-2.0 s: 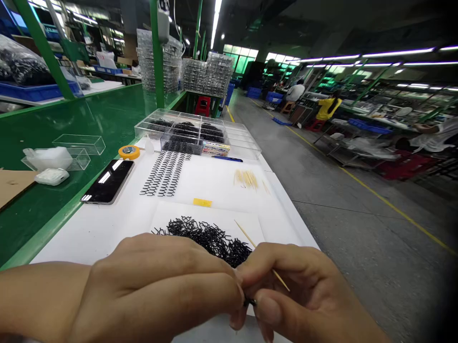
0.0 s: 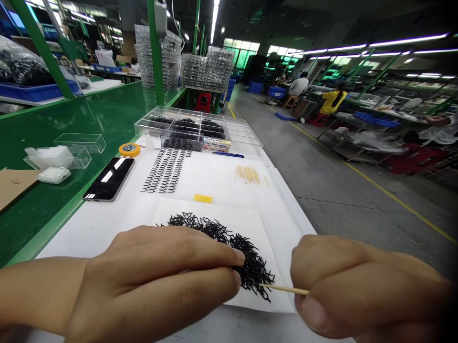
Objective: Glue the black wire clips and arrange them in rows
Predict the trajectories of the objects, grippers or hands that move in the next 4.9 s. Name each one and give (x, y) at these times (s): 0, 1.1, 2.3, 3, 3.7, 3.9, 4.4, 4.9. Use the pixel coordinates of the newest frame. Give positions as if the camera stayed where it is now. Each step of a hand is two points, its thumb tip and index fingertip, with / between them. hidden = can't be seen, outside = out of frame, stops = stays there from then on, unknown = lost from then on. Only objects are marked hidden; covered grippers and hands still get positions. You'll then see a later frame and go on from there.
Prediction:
wooden toothpick: hidden (260, 221) (244, 250) (249, 228) (238, 188) (237, 184) stops
black wire clip: hidden hidden (240, 276) hidden hidden (178, 151) (189, 153) (189, 153)

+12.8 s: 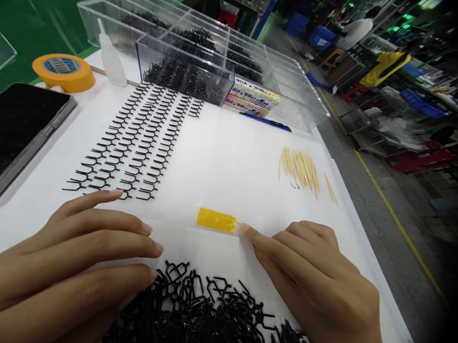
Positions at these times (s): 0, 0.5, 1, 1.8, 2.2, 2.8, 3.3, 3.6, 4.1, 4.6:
wooden toothpick: (249, 233) (251, 235) (282, 231) (283, 247) (294, 247) (307, 240) (318, 234) (328, 228) hidden hidden
black wire clip: hidden hidden hidden hidden hidden (214, 292) (228, 258) (220, 232) hidden hidden
right hand: (260, 237)/(245, 233) (263, 237)/(246, 232) (282, 227)/(274, 228) (286, 243)/(284, 249) (315, 239)/(284, 224) (305, 236)/(278, 223) (305, 233)/(278, 225) (322, 223)/(286, 213) unknown

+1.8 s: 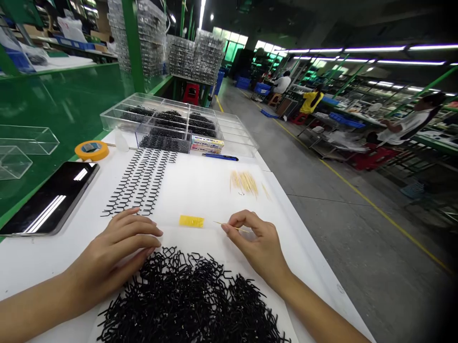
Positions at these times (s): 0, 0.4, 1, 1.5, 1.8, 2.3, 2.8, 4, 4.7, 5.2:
wooden toothpick: (225, 226) (228, 223) (232, 217) (236, 213) (239, 209) (262, 248) (205, 246) (189, 252) stops
black wire clip: hidden hidden (193, 260) (193, 230) (189, 220) (193, 244) (180, 263) (175, 268) stops
left hand: (146, 245)/(162, 245) (154, 245)/(162, 244) (200, 255)/(198, 240) (197, 234)/(193, 232) (192, 221)/(189, 222) (196, 239)/(192, 241) (179, 263)/(176, 270) (177, 266)/(171, 280) (176, 266)/(174, 283) (173, 268)/(171, 281)
right hand: (224, 222)/(229, 228) (231, 214)/(224, 213) (226, 213)/(220, 213) (227, 212)/(221, 214) (232, 206)/(225, 207) (233, 252)/(218, 250) (184, 262)/(175, 268) (172, 268)/(170, 269) (171, 274)/(169, 277) (171, 272)/(169, 273)

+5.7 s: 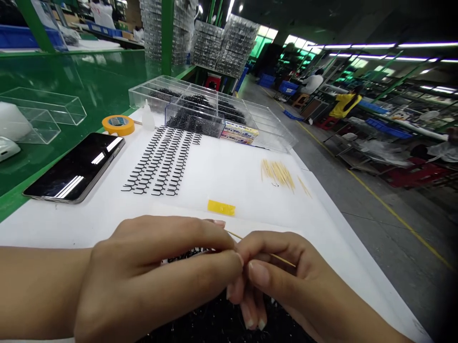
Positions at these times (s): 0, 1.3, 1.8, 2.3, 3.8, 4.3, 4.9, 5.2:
wooden toothpick: (260, 248) (273, 246) (271, 247) (270, 244) (307, 233) (280, 224) (274, 247) (278, 254)
black wire clip: hidden (245, 271) (243, 269) (244, 267) (218, 226) (223, 238) hidden hidden
right hand: (241, 260)/(233, 269) (243, 272)/(244, 272) (234, 267)/(243, 275) (240, 263)/(247, 271) (267, 242)/(320, 282) (252, 231)/(284, 263) (250, 264)/(283, 288) (263, 276)/(297, 293)

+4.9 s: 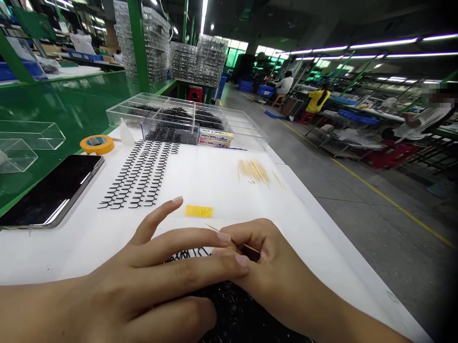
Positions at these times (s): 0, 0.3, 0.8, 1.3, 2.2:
wooden toothpick: (233, 239) (236, 245) (245, 244) hidden hidden
left hand: (186, 284)/(207, 314) (183, 290)/(202, 324) (198, 294)/(201, 325) unknown
right hand: (213, 258)/(240, 275) (223, 267)/(250, 277) (215, 249)/(256, 273) (280, 293)/outside outside

